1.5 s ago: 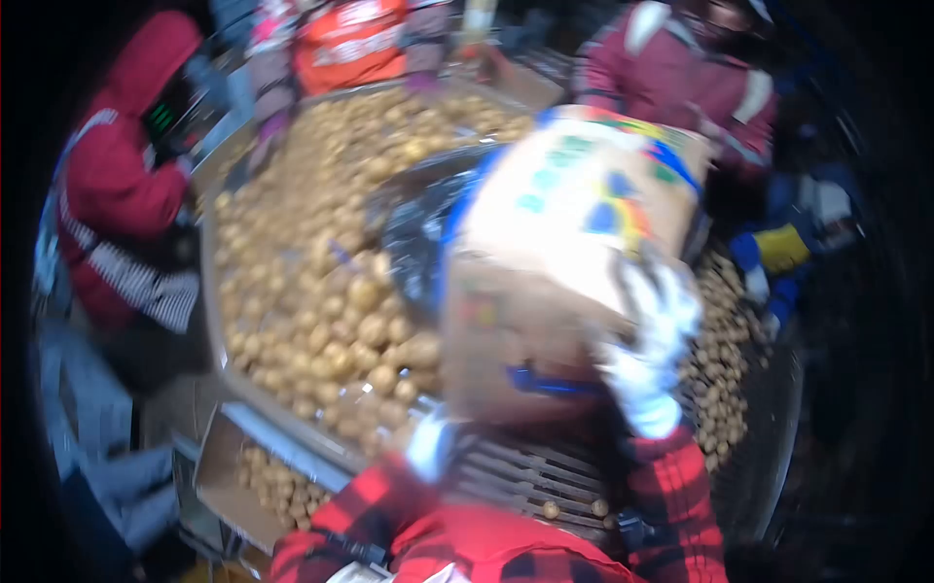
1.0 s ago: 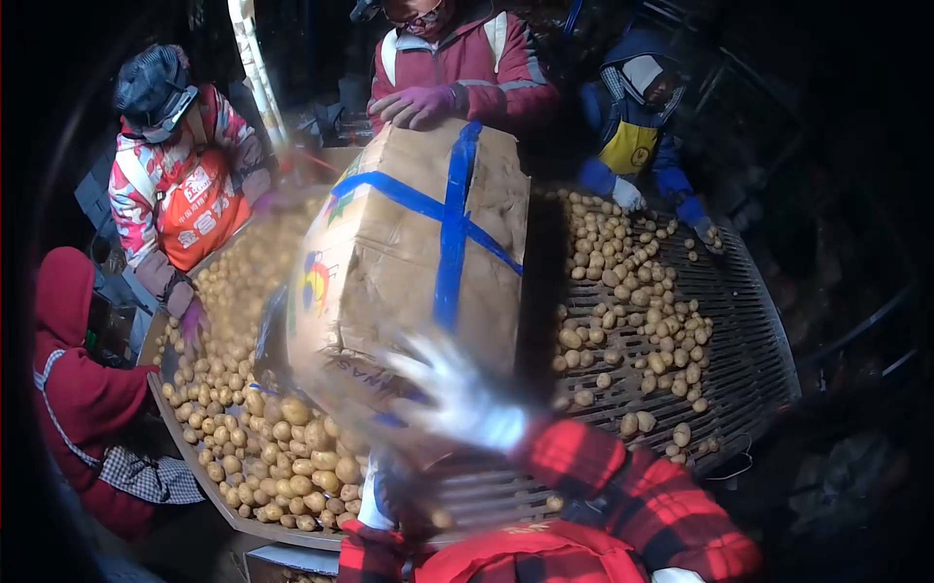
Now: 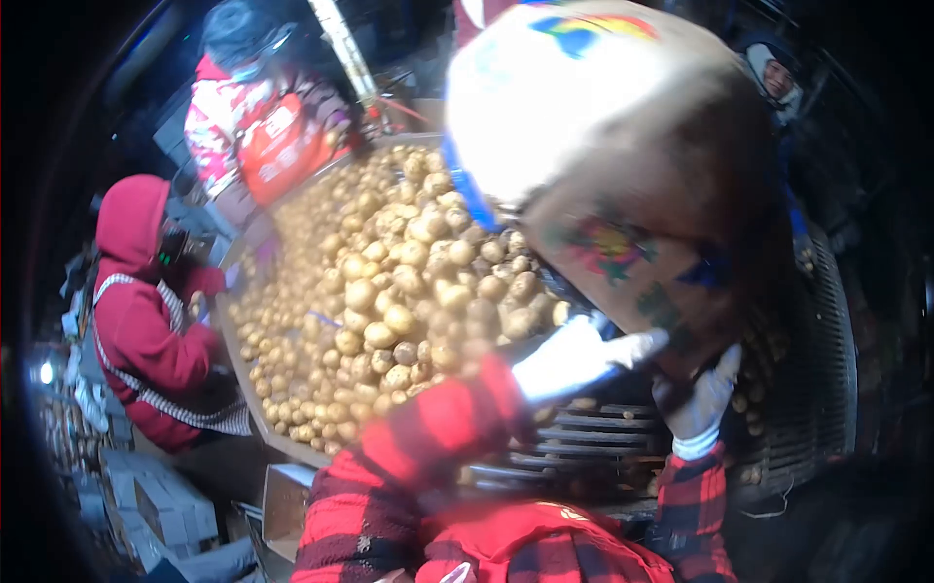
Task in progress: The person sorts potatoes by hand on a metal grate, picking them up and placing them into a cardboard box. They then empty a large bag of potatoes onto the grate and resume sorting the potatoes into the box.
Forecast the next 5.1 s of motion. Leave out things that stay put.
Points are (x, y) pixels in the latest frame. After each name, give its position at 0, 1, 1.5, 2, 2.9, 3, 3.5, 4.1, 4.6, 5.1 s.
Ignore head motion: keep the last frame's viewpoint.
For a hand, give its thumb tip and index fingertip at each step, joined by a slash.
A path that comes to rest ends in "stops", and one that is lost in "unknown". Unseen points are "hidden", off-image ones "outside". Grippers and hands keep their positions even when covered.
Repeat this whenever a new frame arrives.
cardboard box with blue tape: (620, 175) (816, 282) (832, 365) stops
black plastic bag: hidden (711, 262) (711, 262) (711, 262) (711, 262) (711, 262) (728, 296) (706, 242) stops
left hand: (653, 344)/(641, 337) (489, 474)/(492, 458) (490, 468)/(494, 456) (512, 466)/(516, 464) (517, 491)/(523, 478) (517, 490)/(522, 472) (523, 493)/(524, 467) (560, 456)/(558, 436) (587, 416)/(593, 403) (566, 453)/(567, 419)
right hand: (729, 348)/(683, 325) (835, 380)/(806, 346) (728, 380)/(736, 348) (628, 408)/(631, 401) (611, 434)/(625, 394) (586, 415)/(590, 379) (736, 408)/(735, 399) (572, 286)/(566, 258) (581, 325)/(591, 299) (589, 433)/(585, 394)

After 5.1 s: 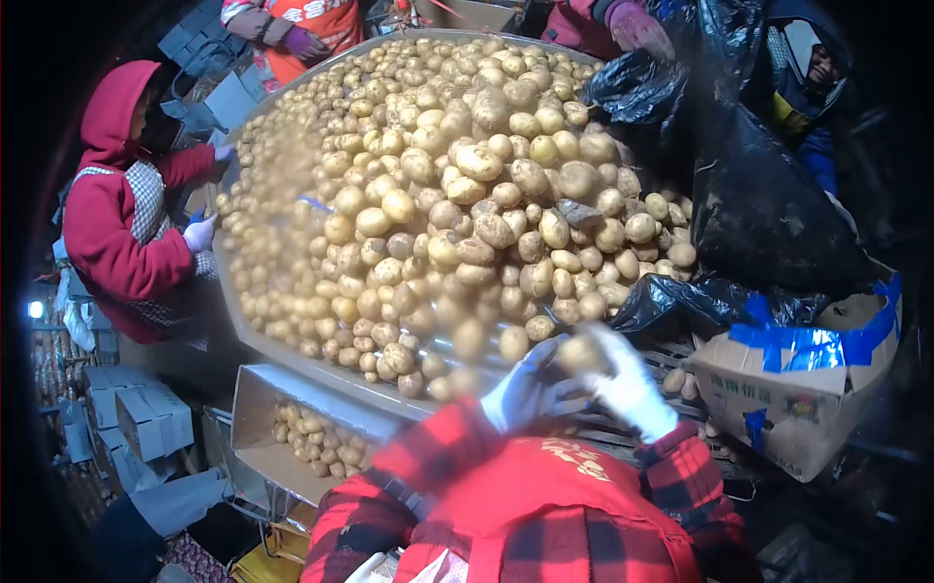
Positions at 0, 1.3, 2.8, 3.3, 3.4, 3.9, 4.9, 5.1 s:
handful of potatoes: (579, 354) (427, 413) (327, 492) (295, 552) (301, 527) hidden hidden hidden
handful of potatoes: hidden hidden (427, 422) (296, 539) hidden hidden hidden hidden
handful of potatoes: hidden hidden hidden hidden hidden (536, 430) (502, 423) (514, 399)
left hand: (566, 383)/(569, 345) (421, 379)/(458, 376) (318, 489)/(336, 473) (294, 557)/(294, 542) (299, 538)/(302, 526) (334, 429)/(358, 407) (496, 419)/(517, 408) (501, 366)/(538, 370)
right hand: (591, 365)/(595, 322) (500, 390)/(480, 356) (410, 410)/(404, 401) (287, 540)/(292, 540) (299, 542)/(296, 534) (553, 412)/(565, 384) (586, 335)/(595, 301) (606, 299)/(618, 277)

